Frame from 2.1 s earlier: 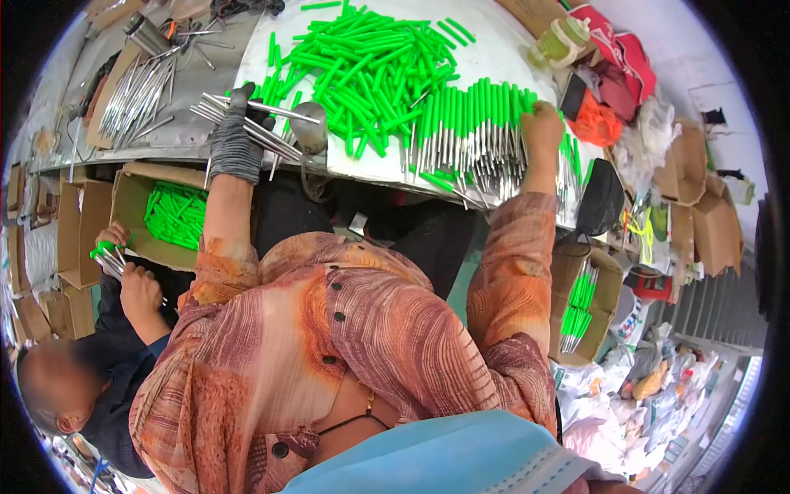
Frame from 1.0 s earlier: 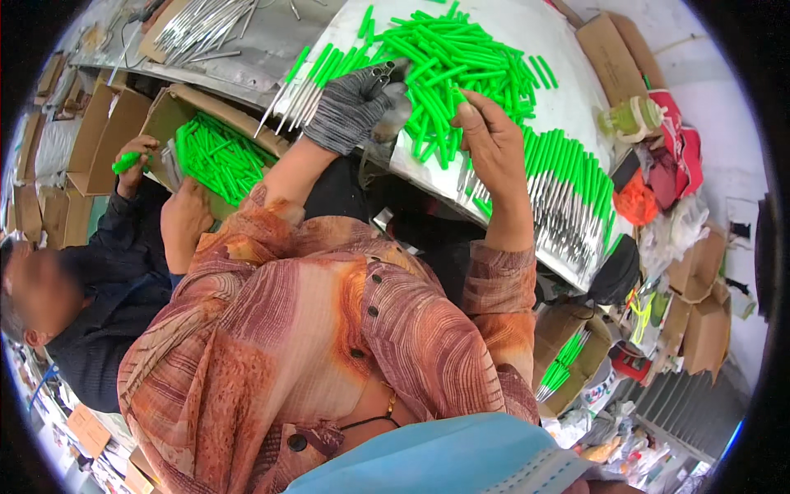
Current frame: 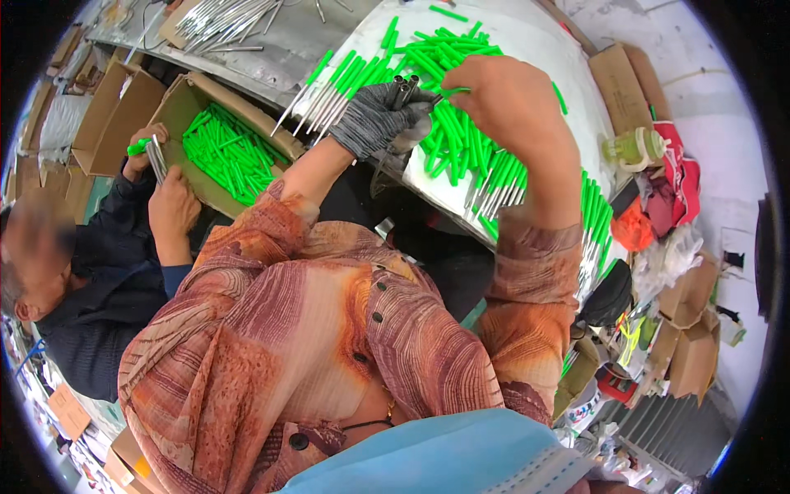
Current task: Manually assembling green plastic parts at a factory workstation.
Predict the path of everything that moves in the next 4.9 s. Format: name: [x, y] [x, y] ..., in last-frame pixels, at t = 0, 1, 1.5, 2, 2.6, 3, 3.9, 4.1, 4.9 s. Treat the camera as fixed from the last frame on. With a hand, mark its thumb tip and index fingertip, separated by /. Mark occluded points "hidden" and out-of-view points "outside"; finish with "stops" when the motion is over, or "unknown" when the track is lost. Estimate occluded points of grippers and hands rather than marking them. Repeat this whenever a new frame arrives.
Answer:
bunch of metal tubes: [402, 90] [384, 94] [363, 105] [349, 90] [391, 77] [408, 95] [398, 95] [390, 92] [359, 97]
green plastic handle: [454, 93] [435, 87] [455, 80] [577, 171] hidden hidden hidden hidden hidden
green plastic handle: hidden hidden hidden hidden [504, 144] [499, 112] [461, 71] [447, 87] [574, 91]
left hand: [424, 110]/[430, 97] [419, 98]/[419, 91] [364, 64]/[378, 82] [367, 59]/[367, 60] [412, 89]/[409, 73] [414, 109]/[417, 97] [420, 111]/[424, 98] [418, 109]/[423, 99] [372, 62]/[384, 74]
right hand: [463, 92]/[460, 82] [461, 52]/[434, 79] [450, 69]/[451, 70] [568, 168]/[575, 169] [493, 147]/[500, 142] [524, 122]/[535, 115] [453, 73]/[476, 46] [468, 52]/[448, 56] [552, 107]/[554, 94]

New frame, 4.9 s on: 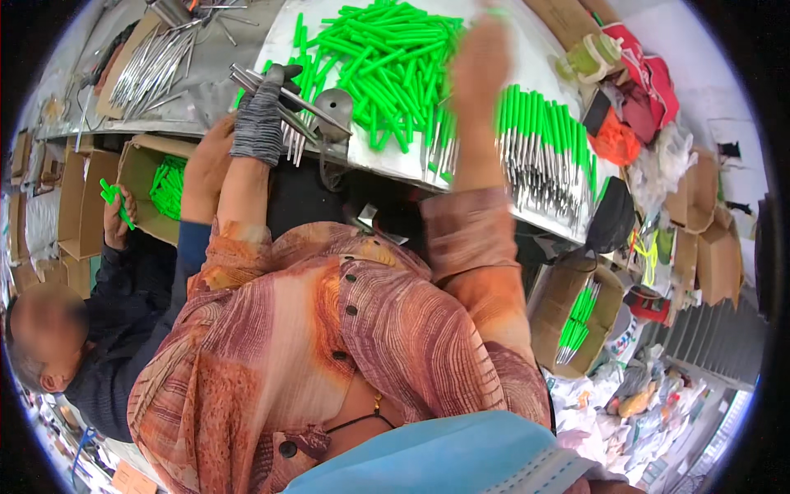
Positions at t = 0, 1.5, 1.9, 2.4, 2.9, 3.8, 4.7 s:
bunch of metal tubes: [281, 101] [328, 79] [332, 79] [333, 79] [301, 92] [275, 105] [286, 88]
green plastic handle: hidden [408, 47] [398, 46] [394, 45] [335, 67] [336, 58] hidden
left hand: [280, 65]/[300, 71] [340, 88]/[344, 74] [339, 90]/[343, 78] [340, 89]/[343, 80] [329, 85]/[338, 78] [270, 71]/[294, 78] [283, 60]/[298, 59]
right hand: [475, 40]/[473, 26] [402, 54]/[427, 33] [387, 41]/[428, 22] [376, 42]/[432, 24] [331, 40]/[333, 41] [327, 57]/[325, 68] [420, 118]/[433, 108]

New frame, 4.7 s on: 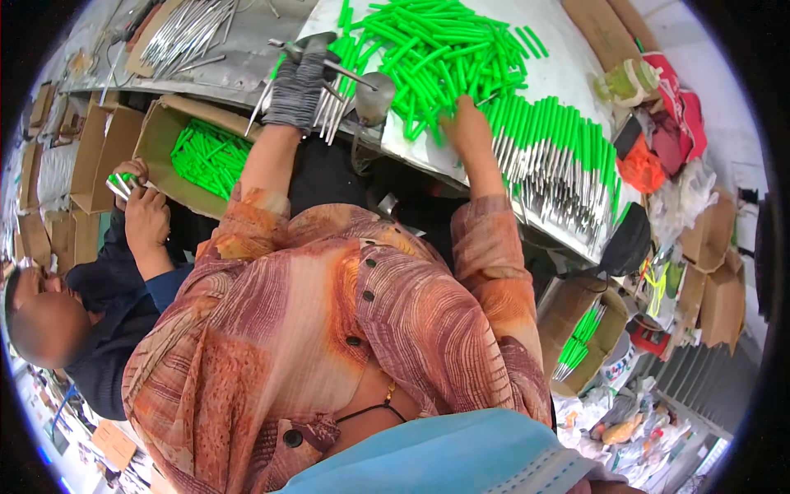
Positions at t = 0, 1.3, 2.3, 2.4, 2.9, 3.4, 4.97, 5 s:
bunch of metal tubes: [321, 67] [384, 64] [313, 78] [311, 75] [313, 68] [328, 63] [389, 62] [388, 63]
green plastic handle: [449, 111] [438, 36] [377, 51] [433, 27] [590, 130] hidden hidden hidden
green plastic handle: hidden hidden hidden hidden hidden [456, 110] [441, 41] [436, 37]
left hand: [322, 38]/[335, 39] [373, 81]/[388, 60] [304, 38]/[328, 57] [313, 40]/[327, 55] [330, 64]/[320, 49] [350, 66]/[341, 47] [373, 78]/[379, 64] [375, 78]/[379, 64]
right hand: [450, 113]/[464, 105] [430, 27]/[463, 11] [374, 54]/[372, 41] [439, 43]/[437, 30] [585, 138]/[589, 136] [451, 115]/[456, 101] [448, 45]/[478, 24] [439, 38]/[469, 14]

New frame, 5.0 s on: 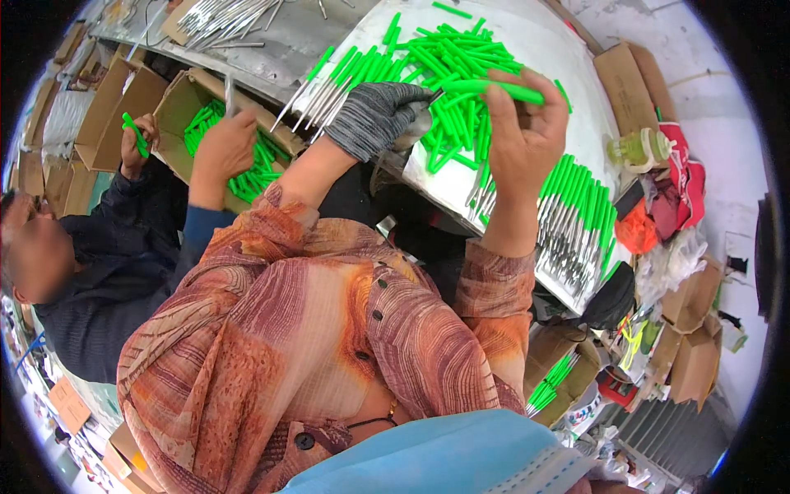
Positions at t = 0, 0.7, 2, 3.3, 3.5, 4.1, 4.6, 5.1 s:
green plastic handle: [494, 89] [424, 106] [605, 204] hidden hidden hidden hidden hidden
bunch of green-handled metal rods: [343, 84] [343, 84] [370, 86] [502, 124] [484, 160] [349, 86] [304, 64] [312, 63]
green-handled metal rod: hidden hidden hidden [544, 121] [557, 164] [500, 120] [443, 86] [426, 105]
left hand: [418, 107]/[424, 95] [354, 81]/[329, 57] [358, 111]/[328, 71] [473, 160]/[471, 141] [469, 157]/[470, 151] [375, 91]/[364, 81] [377, 78]/[365, 71] [387, 79]/[373, 71]
right hand: [497, 92]/[529, 75] [440, 74]/[423, 88] [605, 212]/[609, 203] [525, 133]/[567, 110] [545, 162]/[607, 162] [505, 115]/[569, 120] [438, 89]/[463, 59] [447, 75]/[424, 89]

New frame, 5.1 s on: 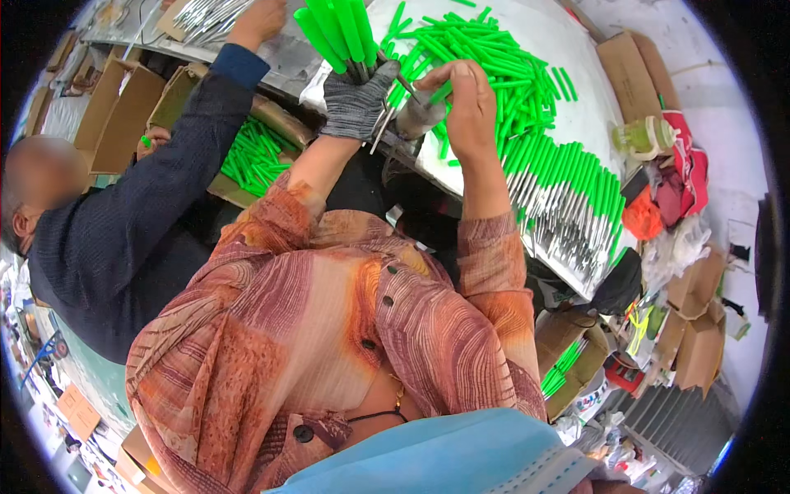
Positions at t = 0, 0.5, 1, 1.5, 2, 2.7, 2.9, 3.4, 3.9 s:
bunch of green-handled metal rods: [346, 47] [420, 67] [398, 73] [361, 51] [343, 46] [428, 92] [405, 90] [342, 53] [331, 47]
green-handled metal rod: [439, 94] [474, 95] [627, 154] hidden hidden hidden hidden hidden hidden
green-handled metal rod: hidden hidden hidden [445, 73] [433, 95] [573, 140] [621, 191] hidden hidden
green-handled metal rod: hidden hidden hidden hidden hidden hidden hidden [441, 79] [433, 96]
left hand: [396, 68]/[382, 60] [418, 86]/[406, 69] [409, 99]/[405, 80] [399, 85]/[397, 73] [386, 74]/[377, 61] [406, 102]/[405, 79] [399, 105]/[396, 86] [389, 80]/[384, 67] [383, 66]/[376, 53]
right hand: [461, 64]/[437, 77] [538, 74]/[502, 71] [621, 140]/[619, 148] [548, 93]/[544, 80] [451, 61]/[429, 74] [581, 148]/[583, 136] [619, 194]/[624, 190] [549, 83]/[534, 64] [451, 60]/[430, 74]

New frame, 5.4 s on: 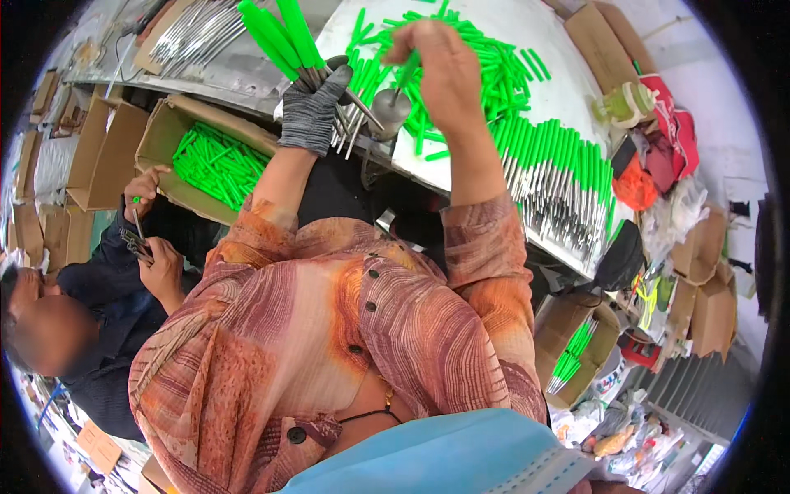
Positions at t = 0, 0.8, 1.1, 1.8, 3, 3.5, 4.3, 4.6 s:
bunch of green-handled metal rods: [296, 59] [350, 53] [369, 70] [295, 68] [357, 57] [296, 60] [337, 47] [405, 56]
green-handled metal rod: [406, 74] [487, 56] [620, 164] hidden hidden hidden hidden hidden
green-handled metal rod: hidden hidden hidden [400, 78] [606, 171] hidden hidden hidden
green-handled metal rod: hidden hidden hidden hidden hidden [405, 64] [426, 71] [549, 121]
left hand: [348, 70]/[343, 61] [375, 82]/[366, 70] [381, 101]/[375, 81] [342, 78]/[340, 75] [374, 86]/[372, 77] [349, 71]/[352, 65] [373, 67]/[366, 54] [396, 90]/[386, 78]
right hand: [431, 26]/[406, 34] [474, 70]/[482, 51] [613, 166]/[614, 163] [422, 23]/[397, 36] [613, 177]/[614, 175] [477, 29]/[455, 17] [413, 73]/[437, 42] [543, 121]/[553, 114]

